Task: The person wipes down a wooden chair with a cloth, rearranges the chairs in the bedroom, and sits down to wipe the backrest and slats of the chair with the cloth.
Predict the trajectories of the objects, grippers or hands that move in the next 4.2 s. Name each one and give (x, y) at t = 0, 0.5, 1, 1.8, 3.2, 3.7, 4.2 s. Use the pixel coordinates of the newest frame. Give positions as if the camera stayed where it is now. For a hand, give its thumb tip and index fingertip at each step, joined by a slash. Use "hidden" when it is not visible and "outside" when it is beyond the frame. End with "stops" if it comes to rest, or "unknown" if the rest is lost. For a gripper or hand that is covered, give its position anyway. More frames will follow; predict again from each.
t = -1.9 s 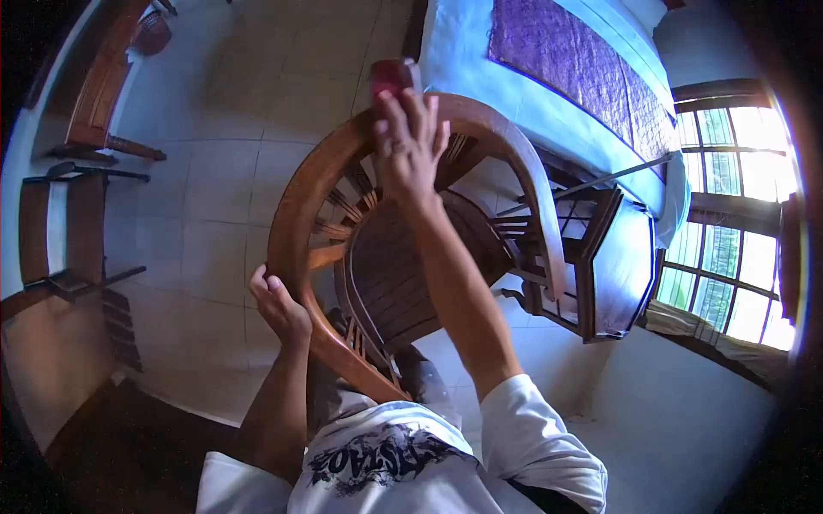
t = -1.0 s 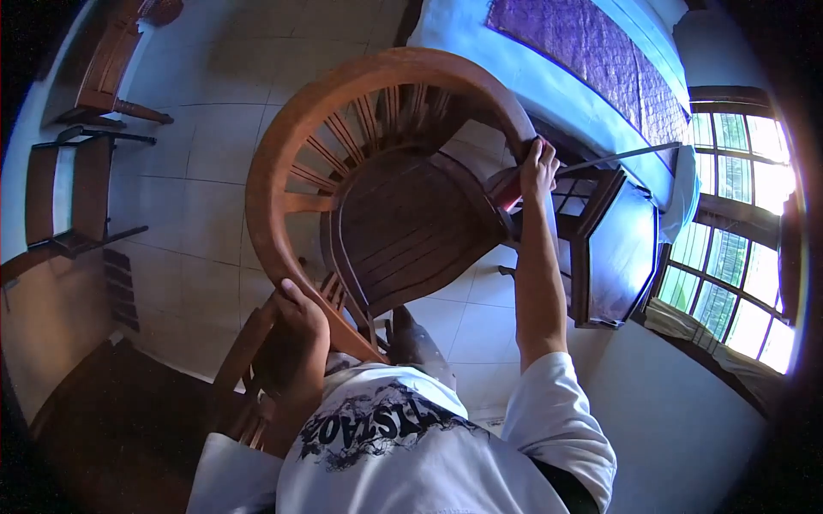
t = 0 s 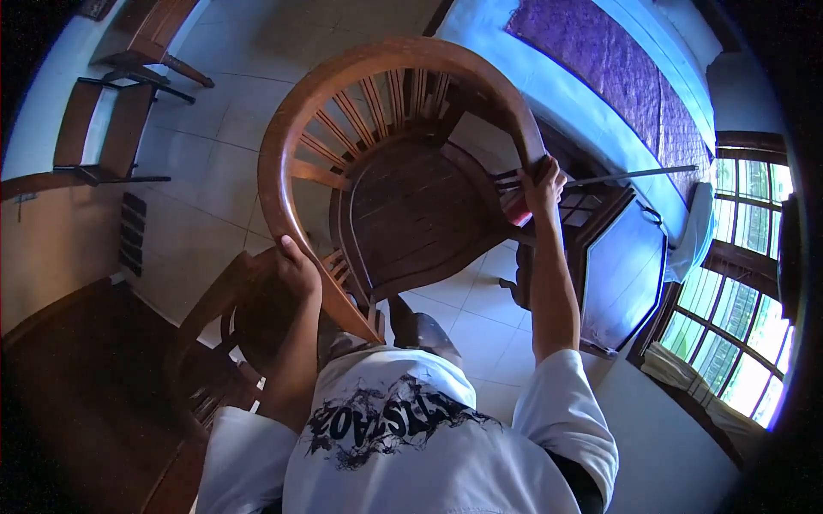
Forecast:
wooden armchair with curved slatted back: (238, 341) (238, 341) (238, 341) (238, 341) (265, 399) stops
red and white checked cloth: (517, 208) (519, 207) (526, 204) (442, 252) (410, 204) stops
left hand: (282, 238)/(289, 243) (265, 237)/(282, 248) (286, 243)/(291, 258) (280, 243)/(286, 253) (367, 442)/(383, 442) (407, 463)/(407, 464) (336, 462)/(338, 458)
right hand: (517, 172)/(547, 158) (516, 172)/(548, 157) (520, 172)/(550, 157) (426, 228)/(434, 213) (369, 414)/(362, 398) (365, 402)/(353, 391) (366, 399)/(353, 390)

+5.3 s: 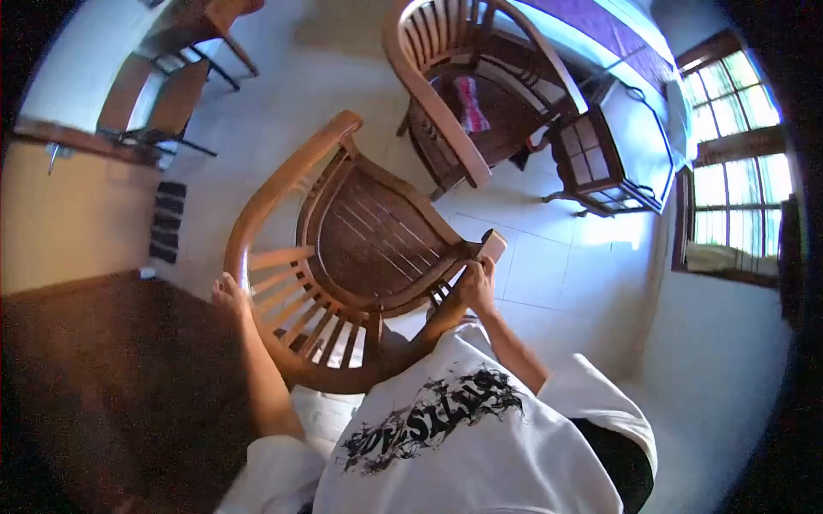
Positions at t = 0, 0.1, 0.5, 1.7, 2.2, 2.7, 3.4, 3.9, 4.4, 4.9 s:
wooden armchair with curved slatted back: (354, 254) (356, 249) (353, 253) (362, 277) (355, 280) (329, 284) (337, 279) (350, 269) (345, 274) (330, 303)
left hand: (225, 276)/(223, 283) (228, 244)/(222, 252) (249, 211)/(242, 222) (249, 197)/(230, 213) (249, 193)/(242, 204) (247, 196)/(245, 204) (256, 185)/(252, 185) (268, 159)/(266, 154) (272, 161)/(270, 157) (269, 182)/(265, 179)
right hand: (458, 277)/(467, 263) (453, 288)/(469, 276) (436, 325)/(426, 333) (453, 315)/(451, 327) (457, 320)/(453, 330) (454, 317)/(449, 329) (456, 321)/(452, 336) (469, 302)/(461, 307) (467, 301)/(461, 311) (451, 336)/(444, 344)

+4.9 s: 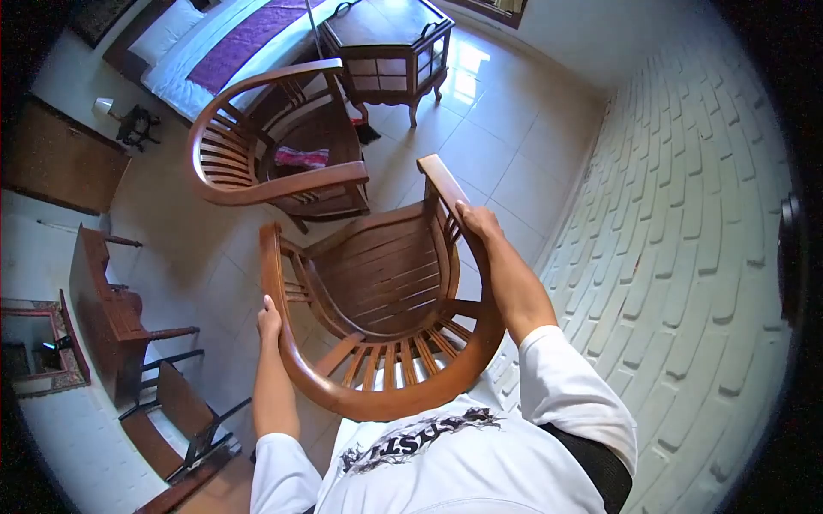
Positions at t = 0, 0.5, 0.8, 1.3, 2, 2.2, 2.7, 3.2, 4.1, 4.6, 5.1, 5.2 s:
wooden armchair with curved slatted back: (381, 293) (407, 298) (423, 306) (436, 303) (453, 282) (460, 267) (465, 241) (472, 198) (480, 130) (483, 118) stops
left hand: (267, 295)/(267, 303) (287, 275)/(287, 287) (305, 266)/(304, 280) (321, 251)/(317, 265) (363, 200)/(352, 218) (378, 178)/(365, 196) (388, 145)/(374, 164) (396, 99)/(381, 120) (439, 36)/(422, 49) (441, 31)/(427, 42) (431, 33)/(416, 43) (430, 34)/(414, 43)
right hand: (456, 204)/(470, 218) (506, 238)/(515, 257) (530, 262)/(535, 283) (548, 266)/(548, 288) (566, 272)/(562, 293) (572, 259)/(566, 281) (577, 229)/(573, 253) (584, 185)/(579, 211) (570, 124)/(566, 150) (563, 122)/(558, 145) stops

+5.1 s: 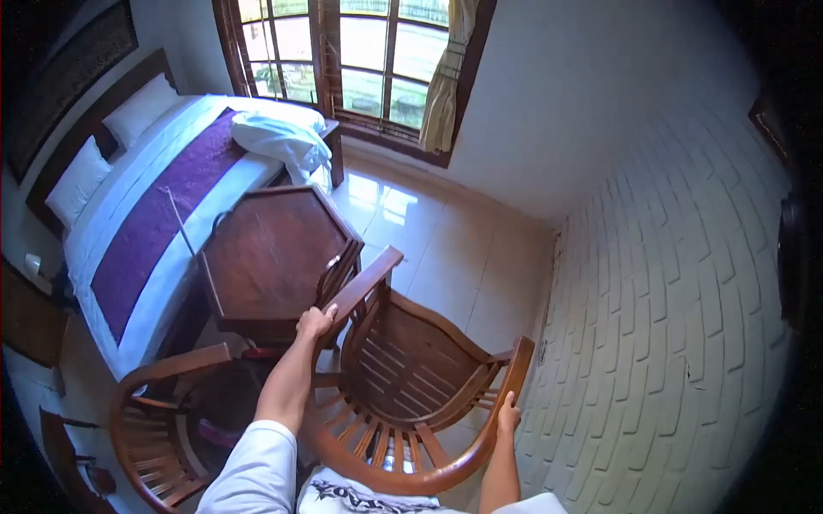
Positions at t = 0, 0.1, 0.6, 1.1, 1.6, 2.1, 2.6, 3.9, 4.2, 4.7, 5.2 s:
left hand: (331, 307)/(314, 318) (329, 308)/(311, 318) (305, 361)/(290, 356) (286, 462)/(286, 466) (273, 513)/(265, 502) outside/(261, 510) outside outside (127, 496)/(133, 499) (98, 471)/(101, 475) (73, 447)/(76, 450)
right hand: (507, 393)/(499, 411) (507, 398)/(500, 415) (505, 401)/(498, 413) (493, 425)/(497, 433) (475, 455)/(461, 454) outside outside outside outside (123, 423)/(131, 434) (85, 411)/(91, 413)

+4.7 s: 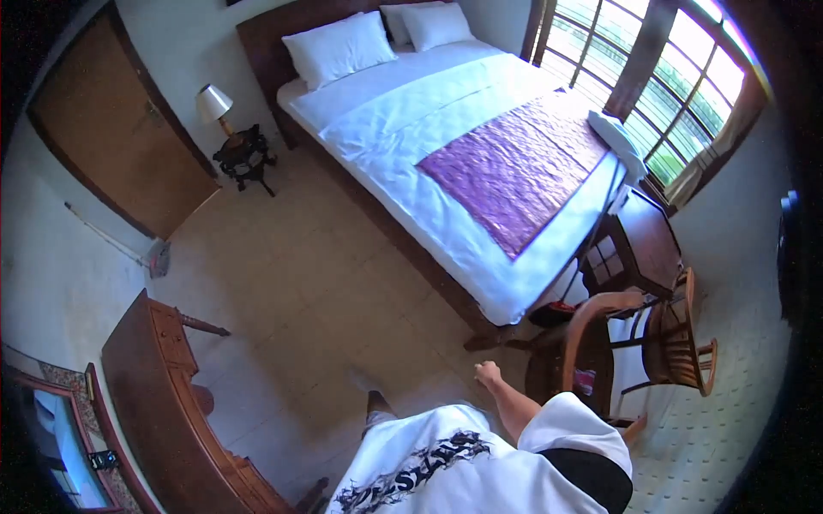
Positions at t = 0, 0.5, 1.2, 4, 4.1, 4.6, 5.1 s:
left hand: (341, 434)/(346, 438) (250, 383)/(256, 389) (116, 273)/(115, 271) (168, 227)/(172, 230) (180, 225)/(183, 227) (205, 248)/(207, 252) (323, 230)/(318, 235)
right hand: (477, 358)/(476, 372) (337, 331)/(345, 336) (246, 262)/(251, 264) (218, 272)/(215, 276) (225, 284)/(223, 288) (250, 333)/(246, 333) (299, 368)/(293, 364)

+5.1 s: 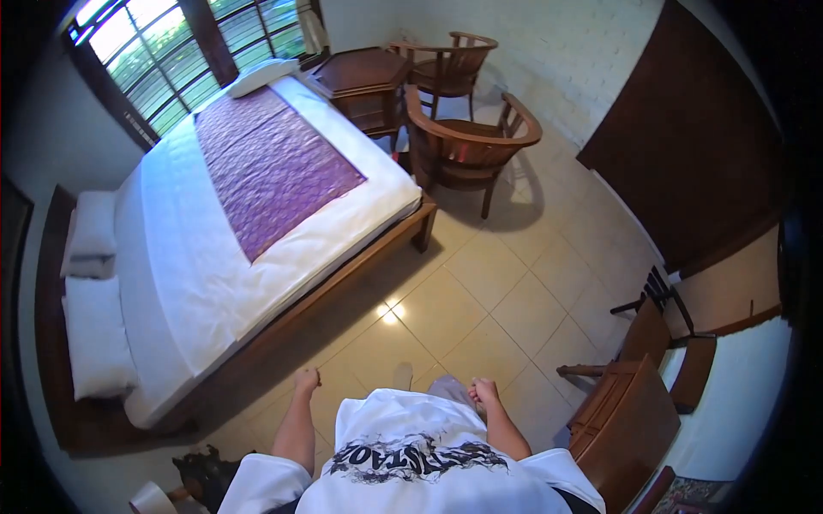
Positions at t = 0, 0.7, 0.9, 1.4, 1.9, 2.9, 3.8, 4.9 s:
wooden armchair with curved slatted back: (468, 148) (468, 148) (468, 148) (468, 148) (468, 148) (468, 148) (461, 131) (463, 132)
left hand: (316, 366)/(321, 373) (434, 279)/(430, 281) (442, 241)/(439, 246) (453, 171)/(455, 178) (479, 148)/(474, 155) (486, 149)/(487, 167) (465, 117)/(466, 137) (415, 86)/(403, 96)
right hand: (473, 380)/(469, 387) (520, 318)/(523, 324) (531, 278)/(534, 284) (558, 215)/(558, 221) (562, 159)/(562, 164) (523, 119)/(526, 131) (515, 104)/(515, 121) (513, 93)/(520, 110)

